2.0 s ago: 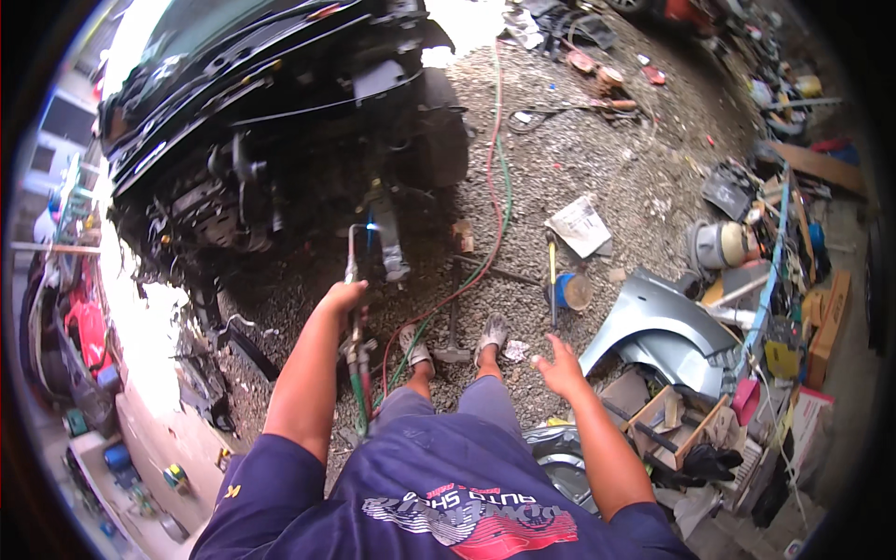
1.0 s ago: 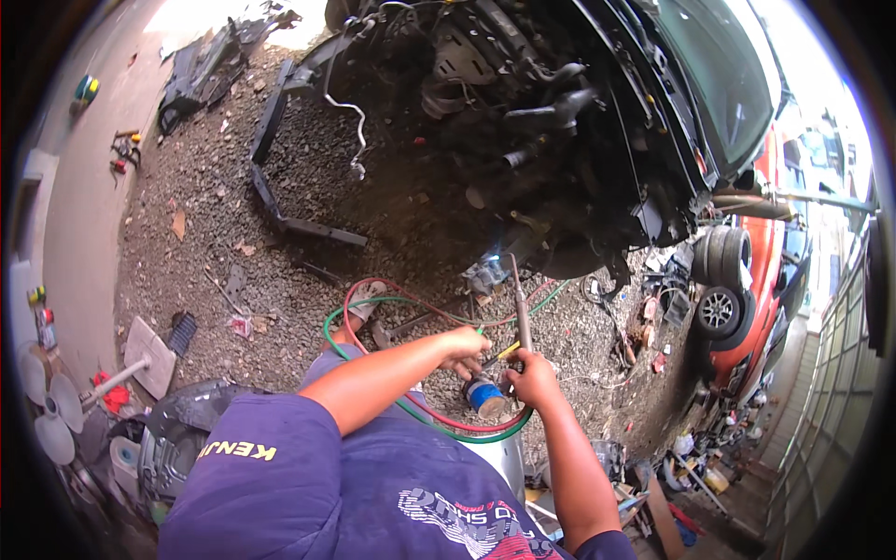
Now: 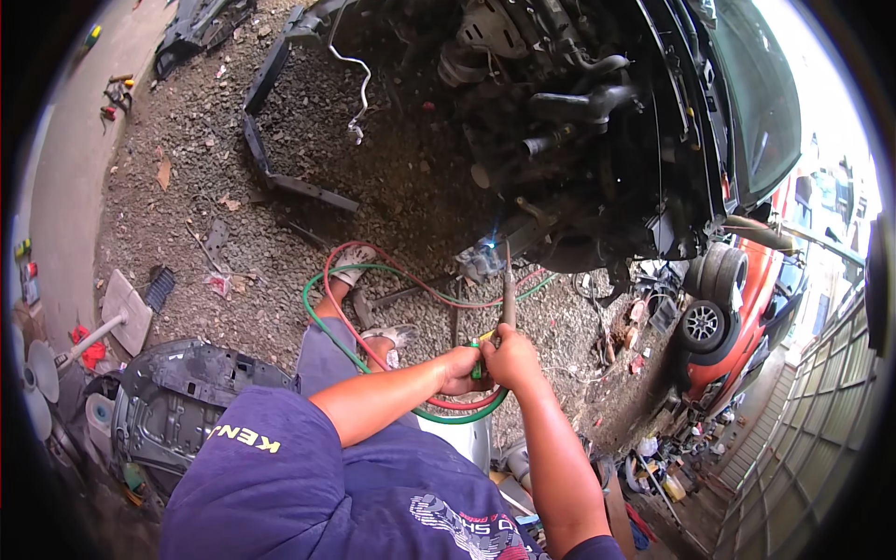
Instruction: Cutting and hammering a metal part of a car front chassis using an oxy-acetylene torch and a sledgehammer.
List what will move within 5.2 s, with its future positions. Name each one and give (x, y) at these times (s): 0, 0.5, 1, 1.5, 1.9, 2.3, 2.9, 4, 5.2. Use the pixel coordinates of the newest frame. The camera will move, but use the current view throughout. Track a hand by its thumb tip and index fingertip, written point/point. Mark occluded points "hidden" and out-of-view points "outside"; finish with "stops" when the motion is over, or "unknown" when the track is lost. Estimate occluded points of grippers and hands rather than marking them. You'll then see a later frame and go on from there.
green lighter: (476, 370) (472, 373) (456, 378) (378, 326) (445, 555) hidden hidden (292, 376) (293, 378)
left hand: (490, 348)/(499, 356) (486, 353)/(500, 362) (475, 361)/(482, 373) (385, 335)/(377, 333) outside outside outside (295, 380)/(285, 374) (297, 382)/(287, 378)
right hand: (484, 342)/(499, 337) (479, 349)/(494, 339) (473, 356)/(489, 348) (474, 356)/(487, 345) (485, 351)/(492, 340) (492, 338)/(495, 337) (499, 353)/(498, 344) stops

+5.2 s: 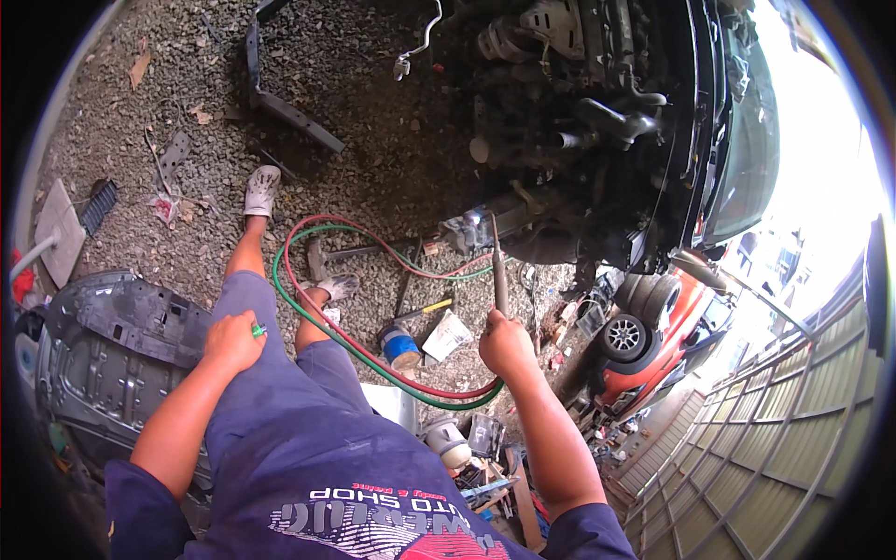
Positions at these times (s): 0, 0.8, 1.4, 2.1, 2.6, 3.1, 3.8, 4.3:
oxy-acetylene torch with red and green hoses: (501, 291) (493, 301) (488, 299) (486, 289) (495, 293) (493, 291) (485, 282) (485, 281)
right hand: (495, 333)/(494, 325) (491, 347)/(489, 336) (486, 343)/(485, 335) (481, 331)/(480, 320) (491, 339)/(489, 327) (489, 334)/(488, 324) (478, 321)/(477, 312) (478, 319)/(476, 310)

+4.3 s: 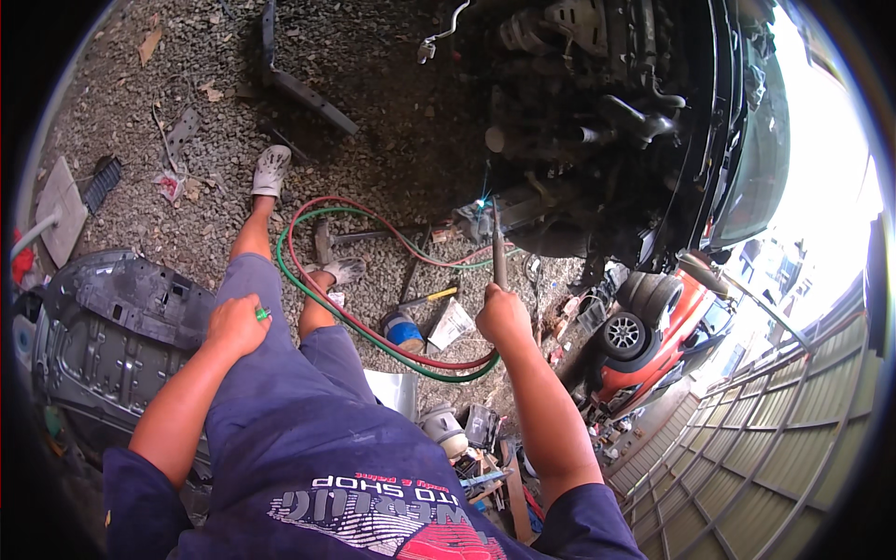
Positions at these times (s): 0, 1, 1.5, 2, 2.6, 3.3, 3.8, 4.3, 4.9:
oxy-acetylene torch with red and green hoses: (500, 270) (507, 276) (501, 268) (509, 274) (514, 282) (506, 284) (513, 281) (510, 280) (505, 274)
right hand: (491, 308)/(490, 299) (500, 316)/(499, 308) (492, 306)/(492, 297) (500, 314)/(500, 306) (506, 325)/(505, 315) (499, 330)/(500, 320) (504, 325)/(504, 315) (503, 326)/(503, 314) (498, 317)/(499, 309)

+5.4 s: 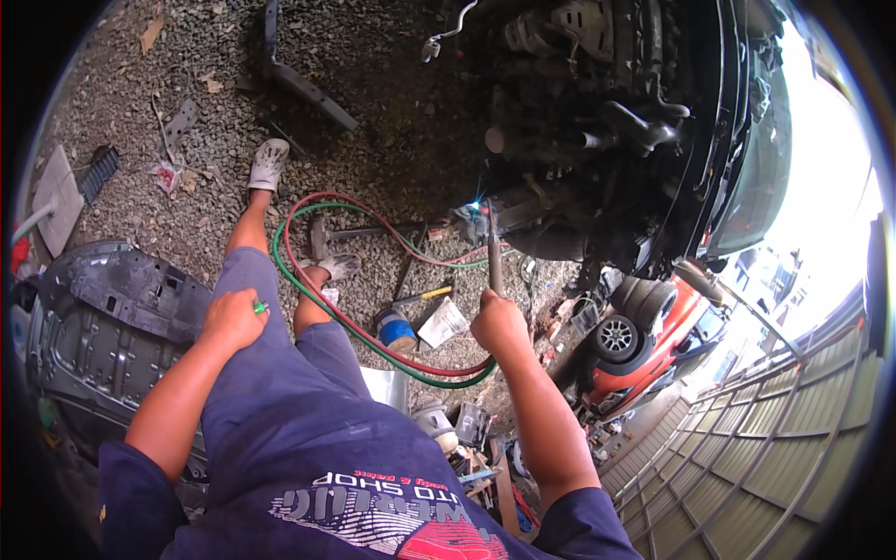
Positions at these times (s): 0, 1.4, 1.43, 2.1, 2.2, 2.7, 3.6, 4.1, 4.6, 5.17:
oxy-acetylene torch with red and green hoses: (496, 274) (503, 289) (503, 289) (491, 278) (491, 277) (495, 283) (504, 291) stops
right hand: (488, 315)/(487, 306) (494, 336)/(495, 325) (494, 335)/(495, 325) (483, 319)/(483, 309) (481, 318)/(482, 308) (485, 327)/(486, 314) (494, 337)/(496, 327) stops

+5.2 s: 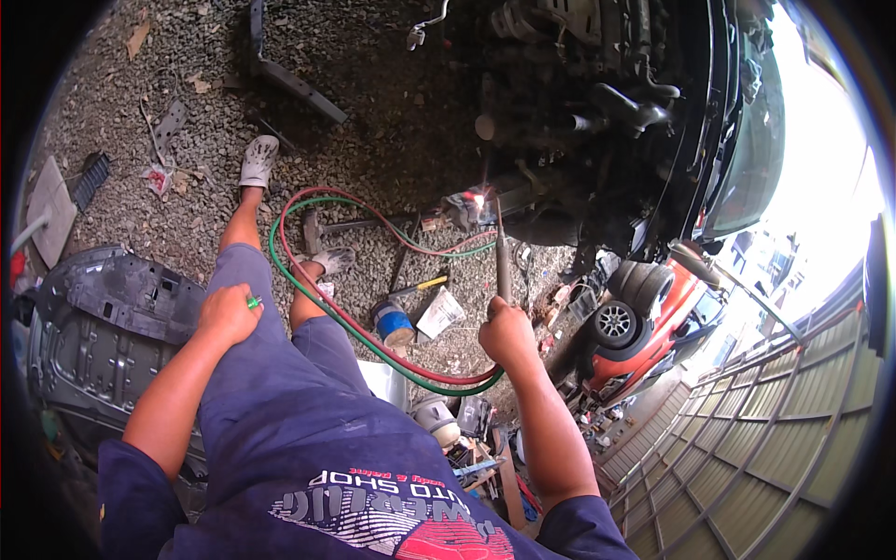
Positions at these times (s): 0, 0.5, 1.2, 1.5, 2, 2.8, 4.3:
oxy-acetylene torch with red and green hoses: (504, 277) (506, 274) (504, 276) (507, 272) (499, 265) (493, 246) (487, 213)
green lighter: (253, 301) (254, 301) (255, 302) (253, 302) (253, 301) (254, 300) (229, 255)
left hand: (259, 307)/(245, 305) (260, 307)/(246, 304) (260, 307)/(246, 304) (260, 307)/(246, 304) (259, 306)/(246, 304) (259, 304)/(246, 303) (234, 258)/(219, 258)
right hand: (493, 324)/(495, 313) (496, 320)/(498, 312) (494, 323)/(496, 315) (497, 317)/(498, 309) (494, 310)/(493, 301) (492, 283)/(490, 278) (493, 252)/(492, 250)

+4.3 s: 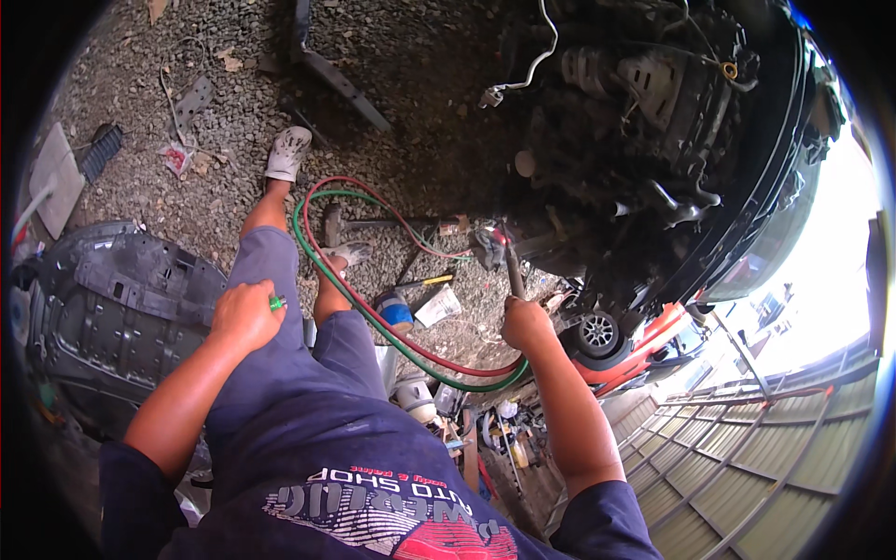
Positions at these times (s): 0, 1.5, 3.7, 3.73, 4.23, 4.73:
oxy-acetylene torch with red and green hoses: (515, 280) (513, 284) (523, 294) (523, 295) (529, 304) (528, 302)
right hand: (513, 319)/(512, 313) (509, 323)/(510, 316) (517, 334)/(516, 324) (517, 334)/(516, 324) stops

